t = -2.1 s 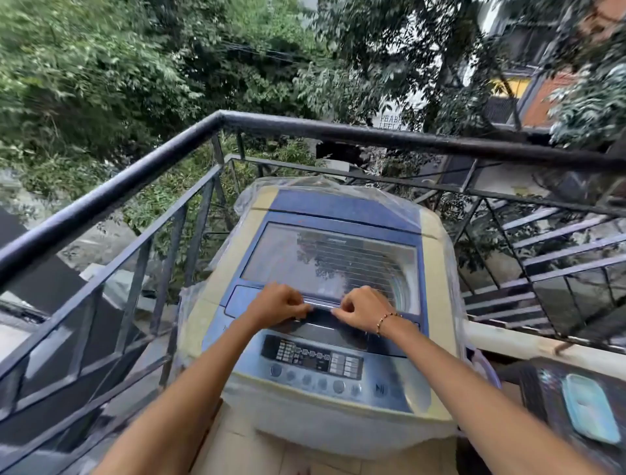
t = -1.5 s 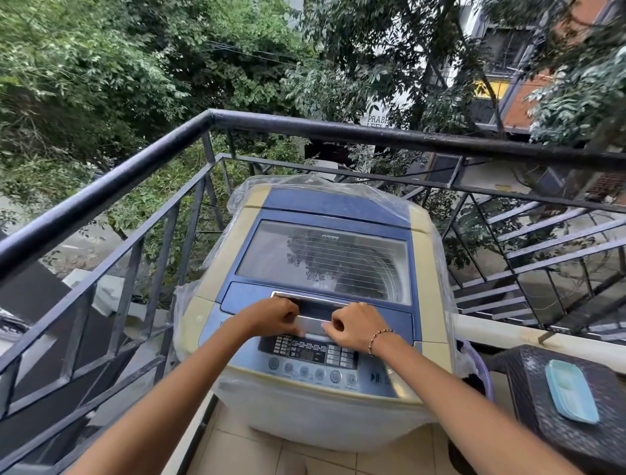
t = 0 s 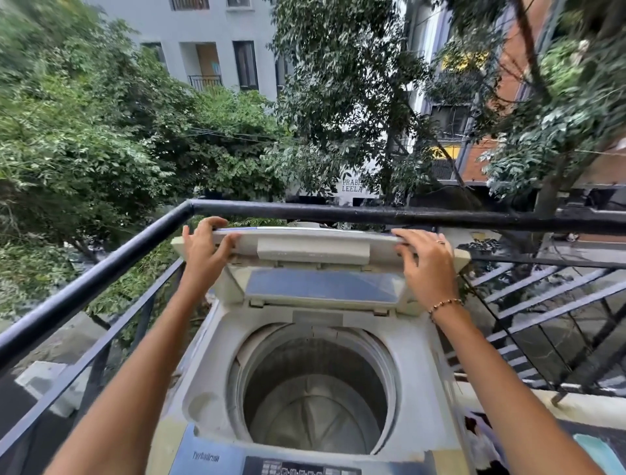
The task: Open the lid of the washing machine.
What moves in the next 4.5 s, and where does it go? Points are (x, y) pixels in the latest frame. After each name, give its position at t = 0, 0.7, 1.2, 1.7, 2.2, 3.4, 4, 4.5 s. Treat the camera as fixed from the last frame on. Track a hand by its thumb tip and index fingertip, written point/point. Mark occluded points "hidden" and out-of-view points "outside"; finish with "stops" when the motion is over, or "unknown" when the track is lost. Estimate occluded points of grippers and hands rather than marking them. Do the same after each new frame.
washing machine lid: (321, 272) (319, 247) (319, 245) (319, 247) (318, 247) (320, 249) (314, 251) (314, 251)
left hand: (237, 229)/(226, 225) (248, 196)/(242, 189) (252, 192)/(246, 186) (254, 192)/(247, 187) (252, 193)/(243, 186) (264, 201)/(248, 183) (306, 240)/(290, 215) (429, 318)/(427, 311)
right hand: (399, 246)/(394, 230) (395, 202)/(394, 190) (392, 196)/(391, 187) (392, 195)/(390, 186) (392, 197)/(390, 187) (401, 208)/(412, 187) (411, 230)/(434, 203) (467, 305)/(472, 293)

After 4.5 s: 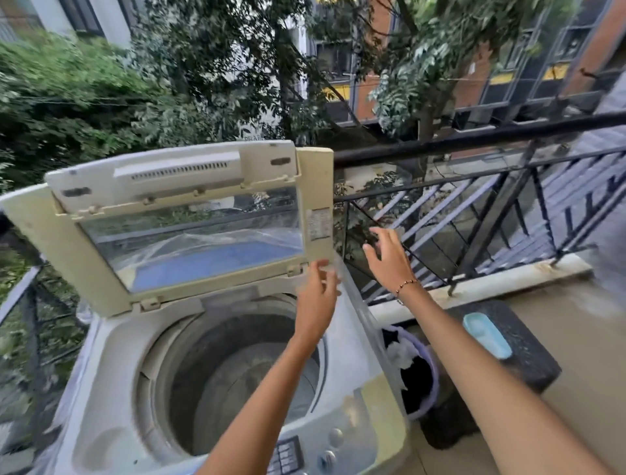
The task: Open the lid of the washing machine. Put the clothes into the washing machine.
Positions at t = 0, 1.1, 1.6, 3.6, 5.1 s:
bundle of black and grey clothes: (407, 370) (407, 370) (411, 317) (411, 362) (373, 274)
left hand: (333, 268)/(330, 262) (387, 359)/(375, 358) (396, 344)/(396, 344) (389, 362)/(392, 364) (342, 250)/(347, 256)
right hand: (366, 243)/(369, 231) (417, 353)/(417, 352) (393, 337)/(400, 340) (413, 350)/(411, 351) (392, 243)/(395, 248)

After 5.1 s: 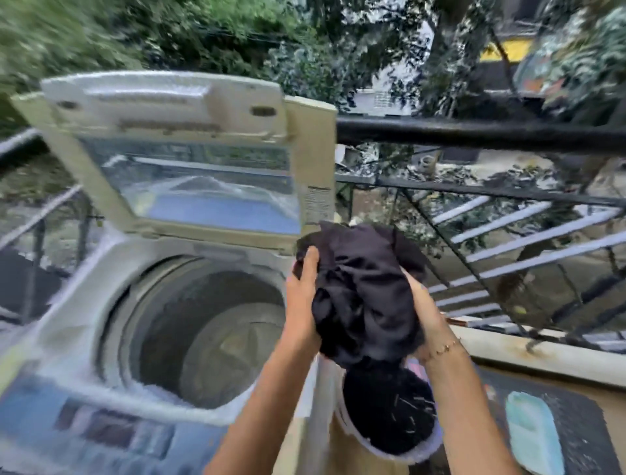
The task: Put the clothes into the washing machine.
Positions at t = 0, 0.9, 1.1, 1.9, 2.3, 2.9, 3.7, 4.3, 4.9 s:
bundle of black and grey clothes: (364, 292) (241, 331) (226, 358) stops
black garment with white logo: (389, 406) (389, 406) (389, 406) (389, 406) (389, 406) (388, 396) (390, 389) (382, 388) (384, 406)
left hand: (316, 249)/(323, 258) (163, 272)/(166, 280) (185, 288)/(193, 290) (431, 330)/(431, 324) (380, 396)/(388, 367) (371, 388)/(381, 368) (381, 363)/(389, 364) (368, 371)/(381, 381) (383, 355)/(394, 363)
right hand: (380, 265)/(374, 275) (200, 277)/(246, 283) (218, 293)/(237, 288) (440, 340)/(438, 341) (416, 403)/(423, 383) (393, 424)/(401, 393) (385, 394)/(395, 393) (396, 380)/(394, 380) (397, 389)/(391, 389)

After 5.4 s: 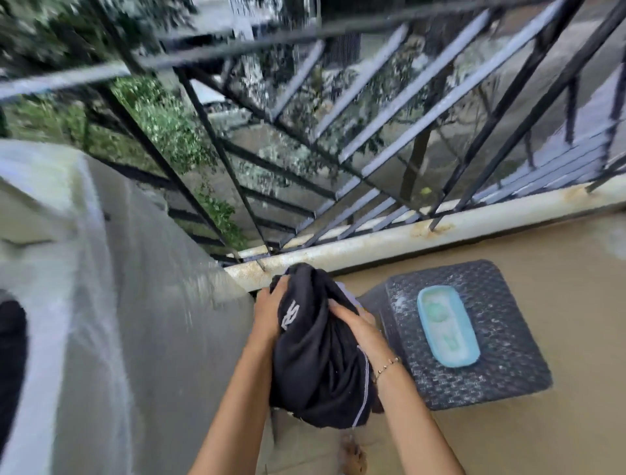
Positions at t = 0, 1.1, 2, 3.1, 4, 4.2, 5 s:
black garment with white logo: (318, 353) outside (61, 435) stops
pink patterned cloth: (326, 303) (326, 303) (326, 303) (330, 342) (258, 229) (84, 243) outside
left hand: (291, 276)/(294, 287) outside (267, 347)/(267, 331) (325, 338)/(330, 333) (135, 190)/(178, 198) outside outside
right hand: (325, 302)/(321, 301) outside (294, 349)/(297, 341) (328, 354)/(331, 326) (233, 246)/(242, 229) outside outside

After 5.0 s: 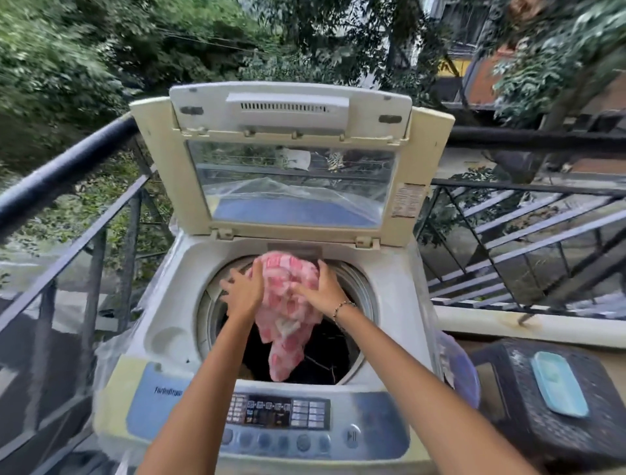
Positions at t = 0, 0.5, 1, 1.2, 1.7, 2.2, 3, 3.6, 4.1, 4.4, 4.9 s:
pink patterned cloth: (287, 306) (290, 359) stops
white towel: (422, 388) (422, 388) (422, 388) (422, 388) (422, 388) (398, 371) (429, 374) (464, 311) (313, 267) (302, 333) (302, 333)
small black garment: (429, 363) (429, 363) (429, 363) (429, 363) (429, 360) (449, 383) (441, 387) stops
left hand: (258, 258)/(235, 269) (455, 259)/(453, 254) (449, 347)/(441, 342) (425, 372)/(415, 358) (424, 367)/(416, 359) (455, 407)/(454, 405) (436, 330)/(432, 339) (487, 251)/(462, 237) (278, 240)/(250, 235) (282, 275)/(243, 265) (430, 264)/(422, 259)
right hand: (287, 283)/(312, 261) (456, 285)/(454, 276) (484, 363)/(479, 362) (465, 382)/(462, 380) (447, 376)/(444, 376) (418, 394)/(413, 360) (450, 346)/(448, 340) (496, 276)/(494, 275) (320, 248)/(328, 234) (315, 292)/(323, 265) (452, 279)/(445, 277)

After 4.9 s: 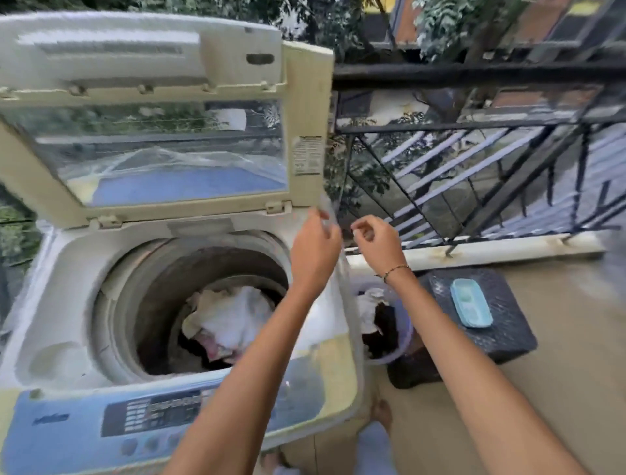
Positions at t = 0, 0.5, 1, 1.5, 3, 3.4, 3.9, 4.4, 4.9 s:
crumpled white garment: (369, 309) (369, 309) (369, 309) (362, 308) (394, 257) (292, 239) (234, 318) stops
left hand: (331, 222)/(325, 218) (397, 278)/(388, 283) (363, 320)/(358, 318) (364, 321)/(344, 306) (386, 224)/(380, 213) (263, 205)/(258, 197) (180, 284)/(154, 282) (309, 214)/(304, 213) (388, 240)/(391, 246)
right hand: (359, 232)/(353, 232) (424, 281)/(427, 291) (390, 310)/(387, 310) (372, 316)/(368, 311) (414, 246)/(413, 233) (305, 230)/(303, 212) (222, 276)/(227, 256) (333, 222)/(324, 218) (416, 245)/(408, 245)

